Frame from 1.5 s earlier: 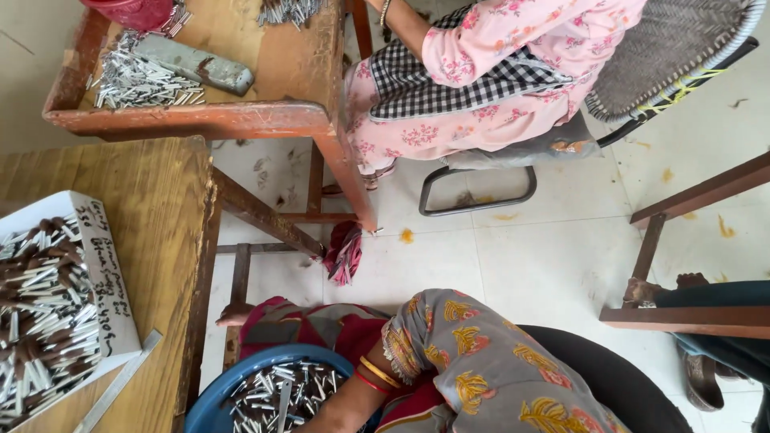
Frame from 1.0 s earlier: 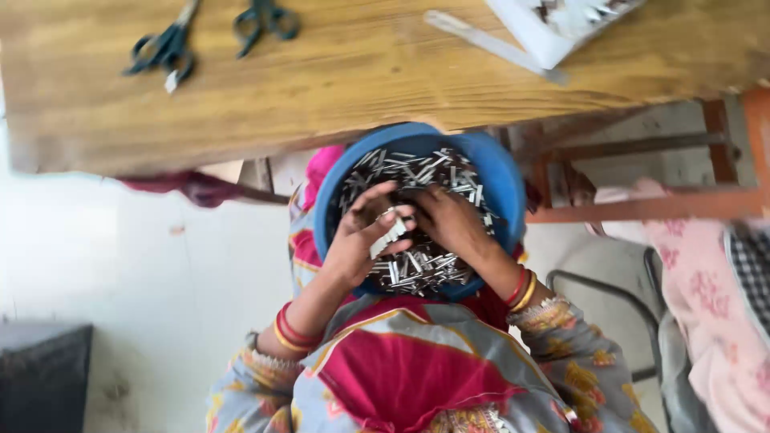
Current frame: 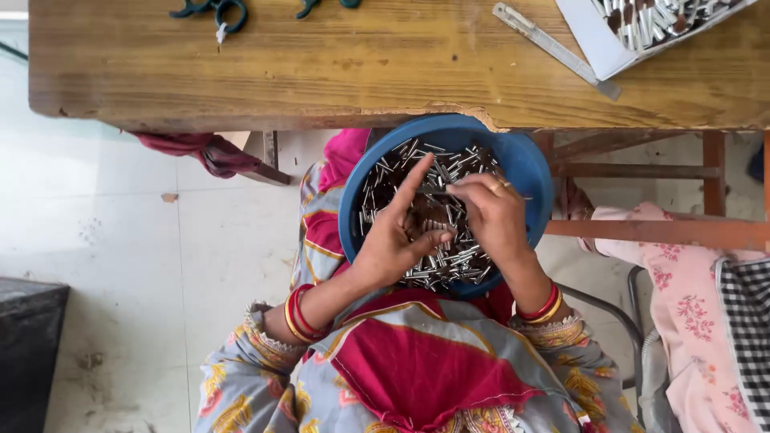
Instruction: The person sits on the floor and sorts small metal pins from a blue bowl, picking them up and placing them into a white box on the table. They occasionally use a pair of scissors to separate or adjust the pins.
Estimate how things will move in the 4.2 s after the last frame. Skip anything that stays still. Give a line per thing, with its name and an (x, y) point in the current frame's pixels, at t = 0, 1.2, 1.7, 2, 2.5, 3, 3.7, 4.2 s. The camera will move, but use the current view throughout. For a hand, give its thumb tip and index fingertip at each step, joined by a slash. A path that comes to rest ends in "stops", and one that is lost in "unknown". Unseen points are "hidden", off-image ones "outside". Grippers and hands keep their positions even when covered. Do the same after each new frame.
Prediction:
thin metal comb: (443, 194) (454, 204) (481, 210) (499, 214) (472, 209) (468, 211) (463, 213) (437, 196)
bunch of metal pins with brown bristles: (431, 223) (435, 222) (441, 244) (423, 234) (419, 248) (413, 214) (415, 246) (400, 218)
left hand: (441, 235)/(419, 154) (447, 236)/(431, 157) (444, 243)/(459, 219) (424, 215)/(427, 202) (430, 235)/(436, 207) (407, 196)/(411, 178) (427, 244)/(433, 216) (408, 212)/(413, 185)
right hand: (466, 199)/(453, 194) (466, 198)/(464, 193) (428, 271)/(426, 219) (410, 267)/(414, 191) (407, 275)/(393, 210) (422, 245)/(470, 169) (403, 270)/(397, 203) (444, 208)/(438, 191)

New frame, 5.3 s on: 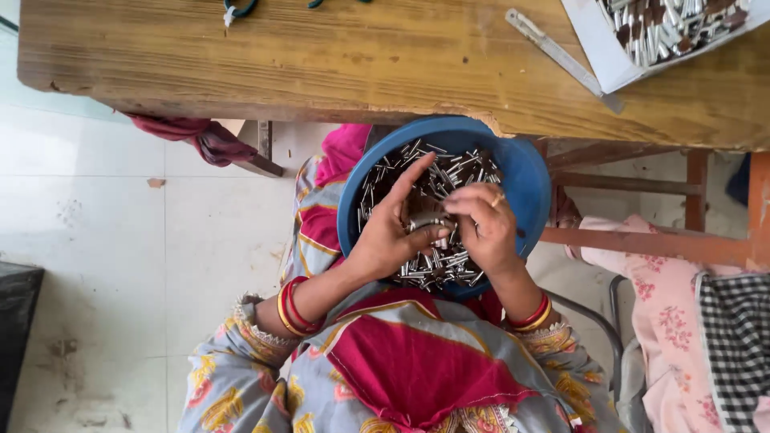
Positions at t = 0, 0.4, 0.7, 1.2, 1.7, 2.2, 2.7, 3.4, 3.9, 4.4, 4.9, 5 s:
thin metal comb: (440, 207) (435, 197) (439, 208) (447, 194) (440, 204) (481, 207) (441, 215) (450, 210) stops
bunch of metal pins with brown bristles: (426, 220) (431, 222) (427, 220) (434, 227) (429, 249) (411, 241) (404, 211) (529, 72) outside hidden hidden hidden
left hand: (445, 237)/(426, 157) (448, 232)/(430, 147) (449, 235)/(426, 150) (450, 241)/(443, 168) (432, 233)/(438, 218) (419, 237)/(423, 213) (418, 214)/(416, 179) (535, 79)/(563, 36) (664, 40)/outside (508, 66)/(543, 41) (400, 245)/(389, 189) (394, 242)/(388, 188)
right hand: (453, 207)/(446, 202) (454, 206)/(448, 197) (451, 209)/(449, 206) (459, 206)/(455, 198) (410, 277)/(408, 223) (416, 241)/(415, 207) (455, 213)/(445, 207) (580, 307)/(560, 289) (584, 385)/(583, 373) (567, 361)/(563, 374) (544, 363)/(549, 355) (509, 264)/(518, 258)

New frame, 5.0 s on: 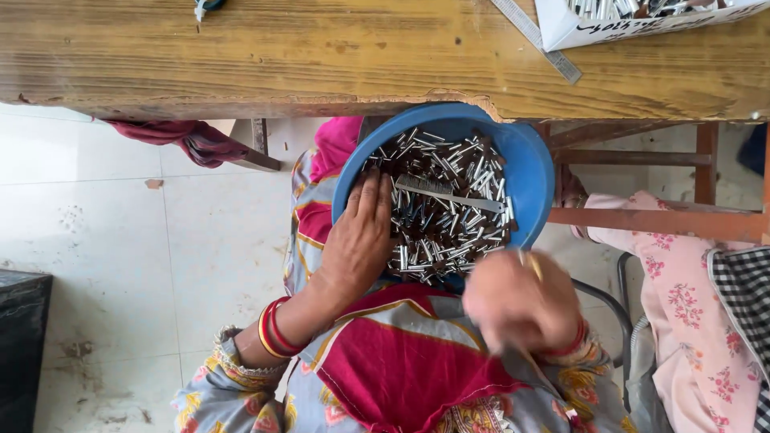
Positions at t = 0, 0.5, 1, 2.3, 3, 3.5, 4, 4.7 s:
thin metal comb: (448, 195) (468, 148) hidden hidden hidden hidden hidden hidden
bunch of metal pins with brown bristles: hidden hidden (423, 192) (417, 207) (423, 199) (428, 206) (423, 221) (426, 209)
left hand: (392, 232)/(383, 177) (394, 185)/(398, 165) (433, 204)/(426, 173) (432, 198)/(435, 176) (429, 218)/(411, 146) (433, 215)/(426, 162) (425, 200)/(428, 172) (433, 195)/(437, 164)
right hand: (510, 254)/(518, 248) (475, 170)/(476, 145) (432, 188)/(433, 170) (400, 241)/(409, 162) (416, 218)/(408, 181) (420, 242)/(410, 185) (414, 243)/(406, 176) (413, 234)/(411, 168)

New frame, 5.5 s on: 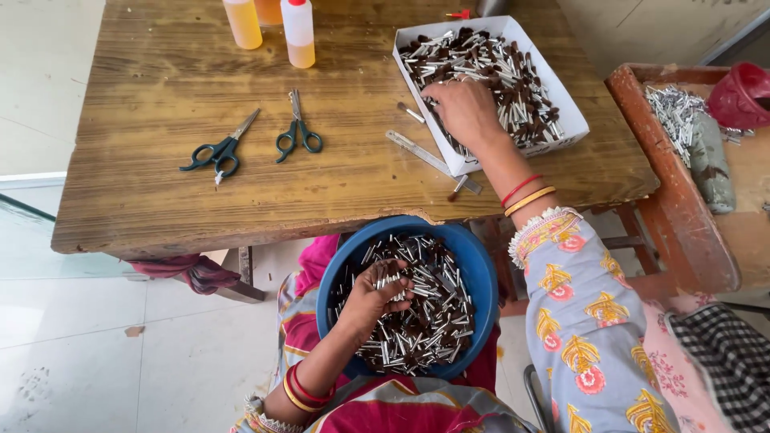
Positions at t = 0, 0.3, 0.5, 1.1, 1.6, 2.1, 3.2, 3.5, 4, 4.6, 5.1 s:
small green-handled scissors: (297, 123) (297, 123) (297, 123) (297, 123) (300, 116) (322, 129) (324, 156) (346, 173) (362, 170) (353, 237) (343, 247)
bunch of metal pins with brown bristles: (390, 284) (386, 278) (387, 273) (383, 273) (370, 285) (344, 273) (316, 269) (320, 265) (325, 264) (320, 258) (316, 254)
single metal pin with brown bristles: (458, 188) (458, 188) (458, 188) (441, 194) hidden hidden hidden hidden hidden hidden hidden
left hand: (403, 281)/(404, 266) (400, 273)/(400, 257) (398, 263)/(398, 249) (385, 262)/(384, 247) (376, 274)/(378, 259) (344, 262)/(344, 252) (317, 254)/(320, 248) (316, 250)/(321, 246) (313, 243)/(324, 243) (300, 235)/(316, 235) (296, 233)/(313, 233)
right hand: (439, 100)/(427, 92) (453, 94)/(440, 76) (448, 107)/(445, 99) (443, 204)/(441, 198) (299, 135)/(311, 127) (335, 146)/(360, 136) (338, 167)/(347, 151) (378, 166)/(351, 145) (386, 186)/(380, 160) (384, 248)/(371, 218) (379, 263)/(364, 232)

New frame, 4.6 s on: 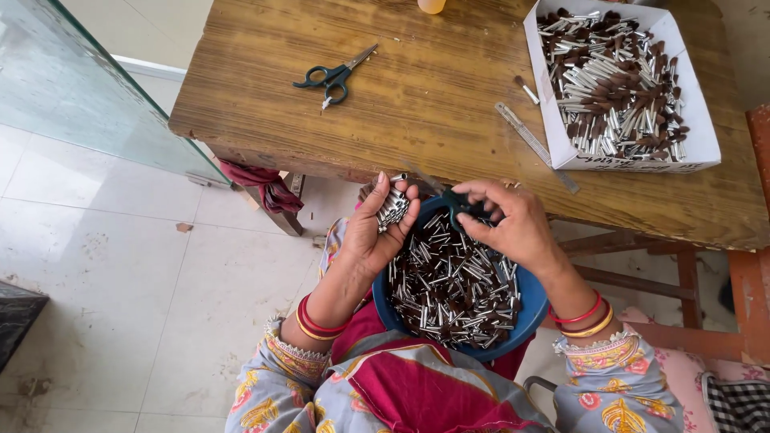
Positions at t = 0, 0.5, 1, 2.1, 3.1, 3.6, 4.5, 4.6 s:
small green-handled scissors: (445, 195) (436, 200) (428, 207) (481, 101) stops
bunch of metal pins with brown bristles: (391, 207) (388, 202) (385, 199) (442, 282) (435, 277) (428, 268) stops
left hand: (379, 178)/(394, 183) (376, 175)/(391, 180) (366, 170)/(391, 173) (446, 275)/(451, 250) (449, 264)/(453, 252) (437, 252)/(442, 237) (439, 251)/(442, 220) (441, 254)/(442, 221)
right hand: (462, 217)/(461, 182) (453, 231)/(450, 195) (447, 229)/(443, 204) (434, 299)/(419, 236) (475, 245)/(485, 225) (491, 244)/(488, 227) (477, 261)/(478, 249) (483, 258)/(484, 243)

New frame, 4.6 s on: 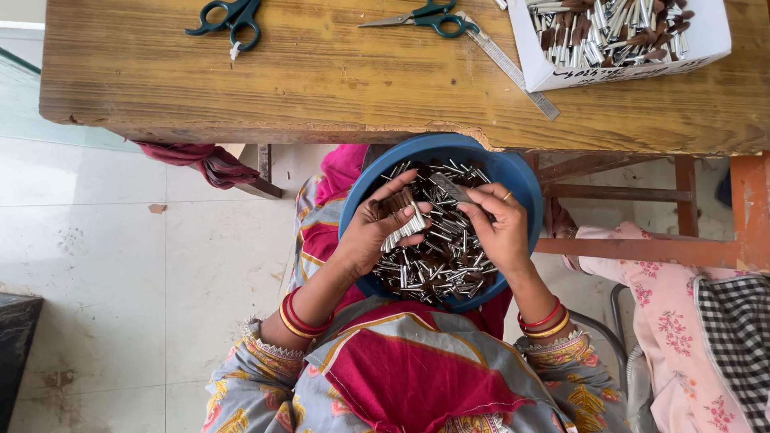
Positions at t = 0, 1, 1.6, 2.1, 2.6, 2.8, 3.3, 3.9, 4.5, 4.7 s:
thin metal comb: (455, 191) (432, 211) (439, 197) (465, 194) (465, 194) (465, 194) (441, 203) (436, 213) (441, 204) (437, 221)
bunch of metal pins with brown bristles: (401, 220) (429, 230) (432, 228) (425, 252) (417, 252) (411, 266) (404, 225) (432, 232) (436, 231) (425, 226)
left hand: (412, 209)/(410, 170) (443, 242)/(423, 162) (442, 238)/(429, 166) (434, 249)/(441, 221) (422, 247)/(425, 226) (419, 250)/(423, 231) (412, 214)/(414, 187) (439, 243)/(419, 167) (442, 238)/(419, 160) (440, 240)/(415, 160)
right hand: (460, 205)/(459, 189) (457, 205)/(444, 203) (454, 204)/(446, 196) (419, 269)/(411, 218) (403, 282)/(406, 218) (402, 288)/(394, 234) (447, 212)/(441, 198) (458, 213)/(449, 209) (459, 210)/(453, 207) (462, 212)/(455, 210)

